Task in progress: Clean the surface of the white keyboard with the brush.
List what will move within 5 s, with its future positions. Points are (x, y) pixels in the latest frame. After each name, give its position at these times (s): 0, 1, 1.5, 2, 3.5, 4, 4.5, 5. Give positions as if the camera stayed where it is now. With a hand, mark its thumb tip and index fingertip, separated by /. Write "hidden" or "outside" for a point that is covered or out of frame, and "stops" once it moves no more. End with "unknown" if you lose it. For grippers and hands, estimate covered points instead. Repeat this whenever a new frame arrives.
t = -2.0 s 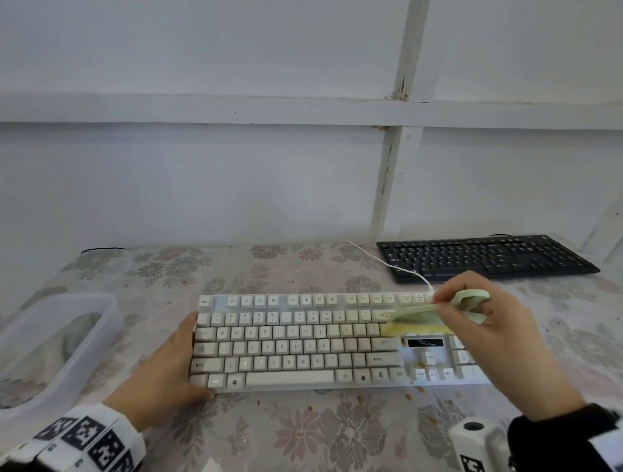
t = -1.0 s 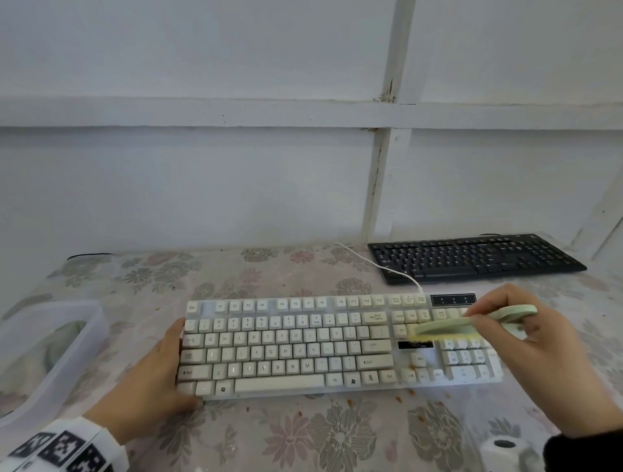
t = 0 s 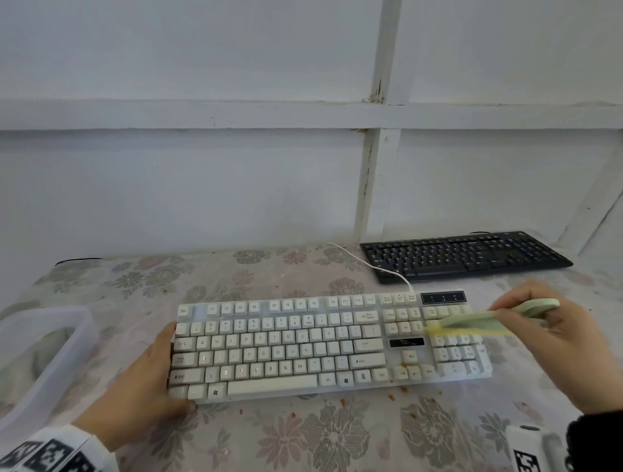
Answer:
green hand brush with yellow bristles: (475, 322) (213, 348) (206, 361) (217, 356) (322, 346) (361, 335) (379, 347) (386, 344)
right hand: (496, 313)/(494, 313) (219, 343)/(217, 344) (215, 343)/(214, 351) (222, 339)/(224, 349) (336, 333)/(334, 342) (378, 326)/(376, 335) (394, 342)/(395, 347) (405, 336)/(405, 343)

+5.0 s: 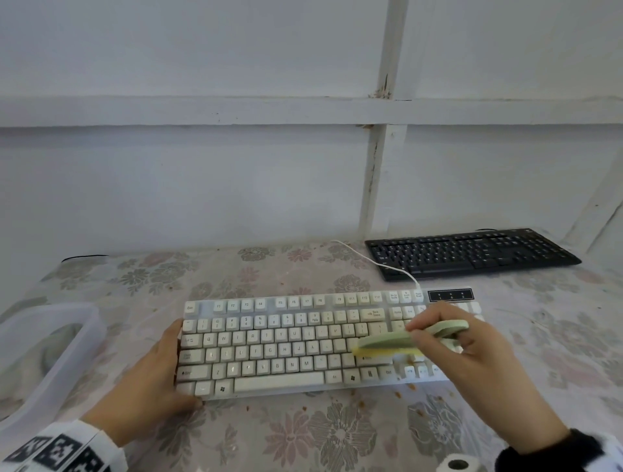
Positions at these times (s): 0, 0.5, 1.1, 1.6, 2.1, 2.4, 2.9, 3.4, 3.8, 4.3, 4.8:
green hand brush with yellow bristles: (394, 342) (430, 338) (468, 333) (481, 331) (468, 320) (230, 368) (223, 371) (215, 371) (243, 364) (274, 367) (288, 365)
right hand: (413, 334)/(414, 341) (450, 331)/(452, 335) (489, 326)/(488, 329) (504, 326)/(499, 325) (494, 322)/(486, 315) (237, 353)/(236, 360) (229, 357)/(235, 366) (220, 361)/(220, 368) (251, 353)/(247, 360) (283, 363)/(276, 353) (299, 352)/(296, 364)

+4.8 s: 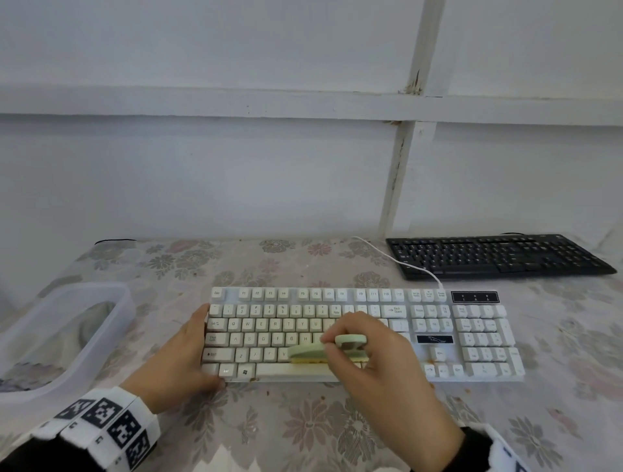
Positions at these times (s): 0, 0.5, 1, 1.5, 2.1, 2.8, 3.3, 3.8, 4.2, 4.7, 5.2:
green hand brush with yellow bristles: (313, 352) (373, 352) (397, 352) (434, 346) (471, 340) (517, 360) (516, 350) (541, 351) (559, 348) (304, 357) (209, 376)
left hand: (229, 379)/(232, 306) (233, 378)/(235, 305) (227, 381)/(233, 307) (230, 380)/(235, 306) (233, 383)/(238, 310) (230, 384)/(237, 311) (227, 388)/(232, 311) (230, 388)/(236, 311) (229, 389)/(241, 315) (217, 385)/(237, 315) (218, 381)/(237, 310)
right hand: (325, 341)/(322, 352) (389, 338)/(386, 345) (411, 342)/(408, 349) (444, 332)/(442, 342) (482, 327)/(481, 328) (530, 347)/(523, 344) (532, 345)/(530, 345) (558, 341)/(553, 340) (579, 339)/(569, 329) (316, 359)/(310, 346) (220, 383)/(221, 362)

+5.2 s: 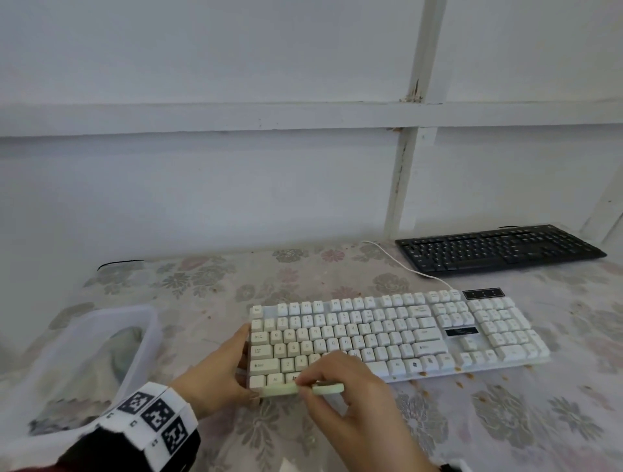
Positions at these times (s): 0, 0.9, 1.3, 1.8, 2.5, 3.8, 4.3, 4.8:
green hand brush with yellow bristles: (287, 389) (351, 377) (407, 363) (443, 365) (508, 358) (553, 353) (563, 347) outside
white keyboard: (391, 338) (389, 338) (383, 338) (381, 340) (376, 341) (359, 346) stops
left hand: (268, 396)/(277, 322) (262, 397)/(277, 321) (266, 397)/(279, 323) (273, 394)/(281, 321) (280, 399)/(283, 321) (270, 398)/(274, 330) (266, 397)/(286, 318) (287, 418)/(282, 331)
right hand: (302, 395)/(294, 374) (356, 377)/(343, 358) (415, 361)/(414, 372) (456, 358)/(456, 364) (523, 350)/(518, 347) (571, 345)/(566, 344) (584, 339)/(578, 340) outside

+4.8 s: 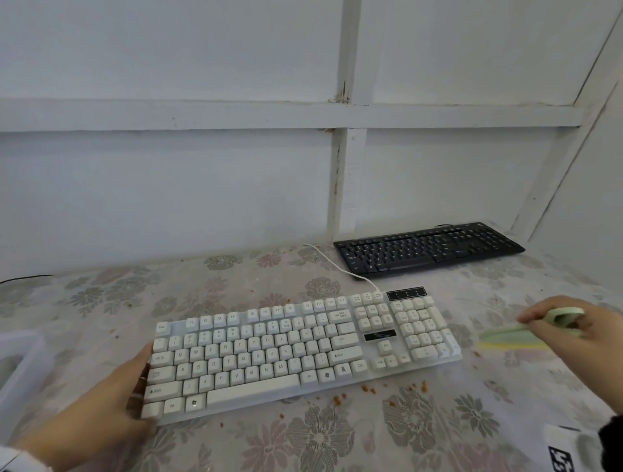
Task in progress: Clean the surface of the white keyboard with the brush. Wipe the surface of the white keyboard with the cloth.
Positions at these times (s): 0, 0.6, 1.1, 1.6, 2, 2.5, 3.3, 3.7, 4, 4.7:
green hand brush with yellow bristles: (516, 337) (502, 334) (499, 326) (375, 328) (78, 342) outside outside outside outside outside
grey cloth: (8, 370) (8, 370) (8, 370) (8, 370) (8, 370) (8, 370) (8, 370) outside outside outside
white keyboard: (301, 351) (301, 352) (300, 353) (317, 350) stops
right hand: (528, 327)/(514, 319) (541, 317)/(509, 301) (570, 335)/(491, 303) (376, 275)/(371, 279) (92, 258)/(97, 269) outside outside outside outside (36, 287)/(31, 292)

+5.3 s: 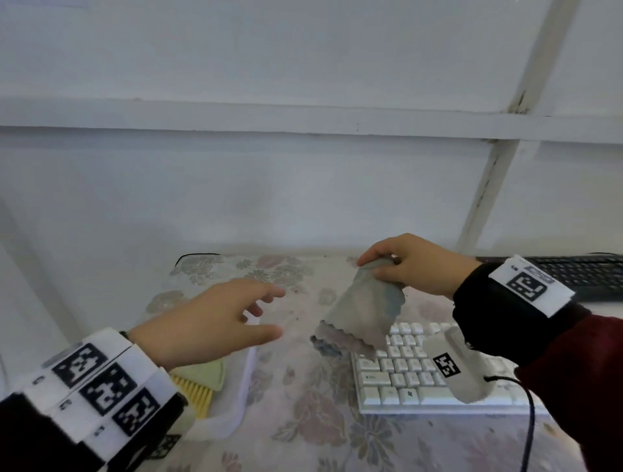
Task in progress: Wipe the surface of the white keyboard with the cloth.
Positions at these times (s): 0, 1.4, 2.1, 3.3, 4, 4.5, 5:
grey cloth: (362, 311) (458, 350) (451, 373) (420, 323) (426, 331) (524, 330) (587, 313)
white keyboard: (477, 375) (518, 370) (521, 366) (512, 366) (511, 366) (527, 365) (540, 365)
left hand: (288, 324)/(296, 289) (393, 407)/(365, 319) (403, 413)/(363, 314) (409, 413)/(364, 315) (396, 408)/(365, 315) (397, 408)/(369, 317) (426, 418)/(364, 318)
right hand: (372, 268)/(355, 264) (433, 324)/(421, 305) (428, 354)/(426, 334) (421, 321)/(413, 323) (398, 316)/(398, 319) (506, 319)/(484, 316) (573, 298)/(550, 302)

